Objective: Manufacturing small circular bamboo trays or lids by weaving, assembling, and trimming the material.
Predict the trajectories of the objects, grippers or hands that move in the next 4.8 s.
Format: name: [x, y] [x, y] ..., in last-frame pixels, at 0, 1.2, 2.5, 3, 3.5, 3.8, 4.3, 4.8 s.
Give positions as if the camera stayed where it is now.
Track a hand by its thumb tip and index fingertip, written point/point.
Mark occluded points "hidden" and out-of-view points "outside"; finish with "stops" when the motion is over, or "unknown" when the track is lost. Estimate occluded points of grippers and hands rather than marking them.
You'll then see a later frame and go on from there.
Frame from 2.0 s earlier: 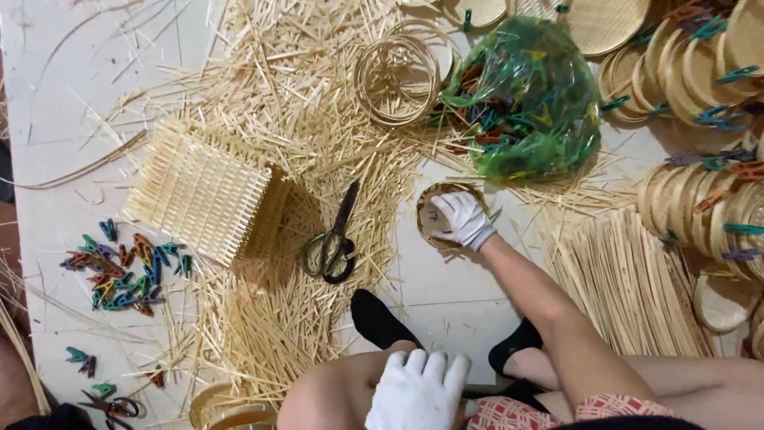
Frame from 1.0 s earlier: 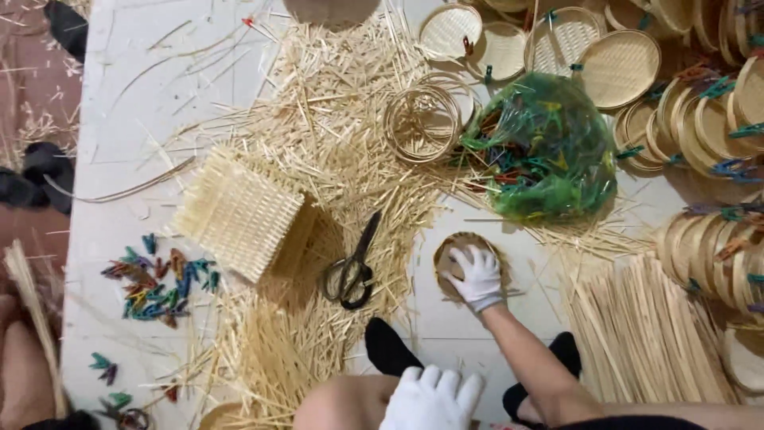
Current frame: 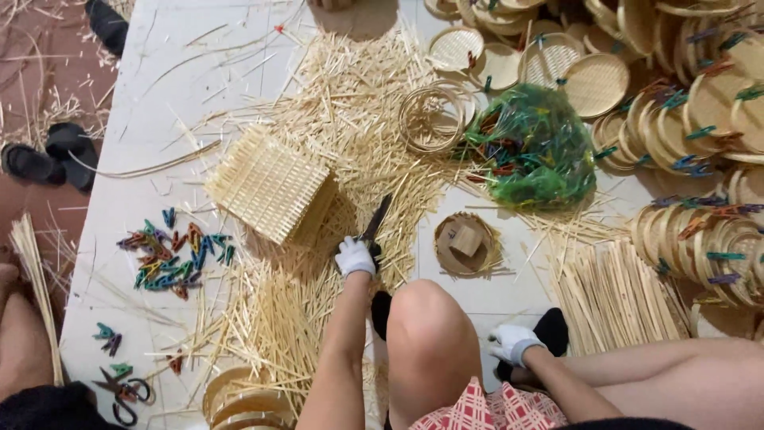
large black scissors: [371, 233] [307, 345] [416, 282] [420, 297] [436, 287] [425, 293] [426, 284] [431, 293]
round woven bamboo piece with wooden block template: [466, 244] [469, 243] [476, 240] [451, 214] [468, 218] [466, 218] [469, 217] [465, 208]
left hand: [367, 250]/[360, 246] [312, 353]/[307, 362] [411, 287]/[408, 296] [425, 308]/[418, 308] [436, 298]/[431, 286] [434, 303]/[424, 297] [433, 299]/[424, 295] [428, 306]/[420, 298]
right hand: [488, 348]/[490, 338] [474, 253]/[470, 251] [464, 232]/[444, 208] [463, 152]/[441, 168] [470, 163]/[462, 167] [470, 158]/[458, 170] [462, 163]/[452, 167] [475, 149]/[467, 161]

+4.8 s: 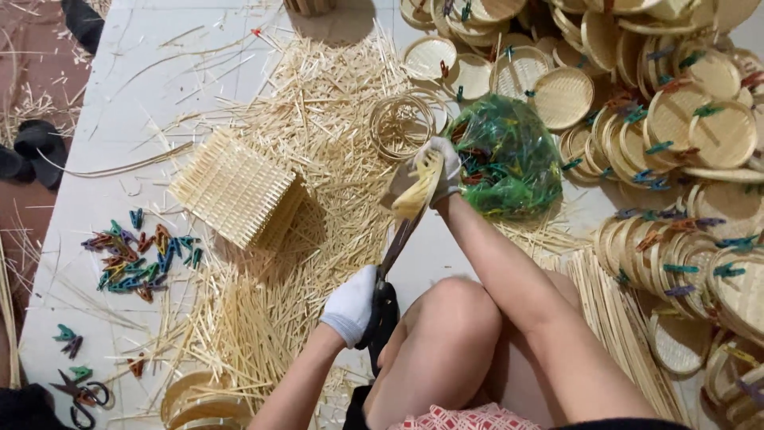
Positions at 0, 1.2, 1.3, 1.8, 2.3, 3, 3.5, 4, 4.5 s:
right hand: [434, 138]/[426, 150] [429, 137]/[417, 150] [427, 137]/[419, 150] [424, 139]/[415, 155] [417, 141]/[409, 159] [435, 127]/[422, 142] [428, 129]/[416, 147] [420, 133]/[407, 144] [435, 125]/[428, 146]

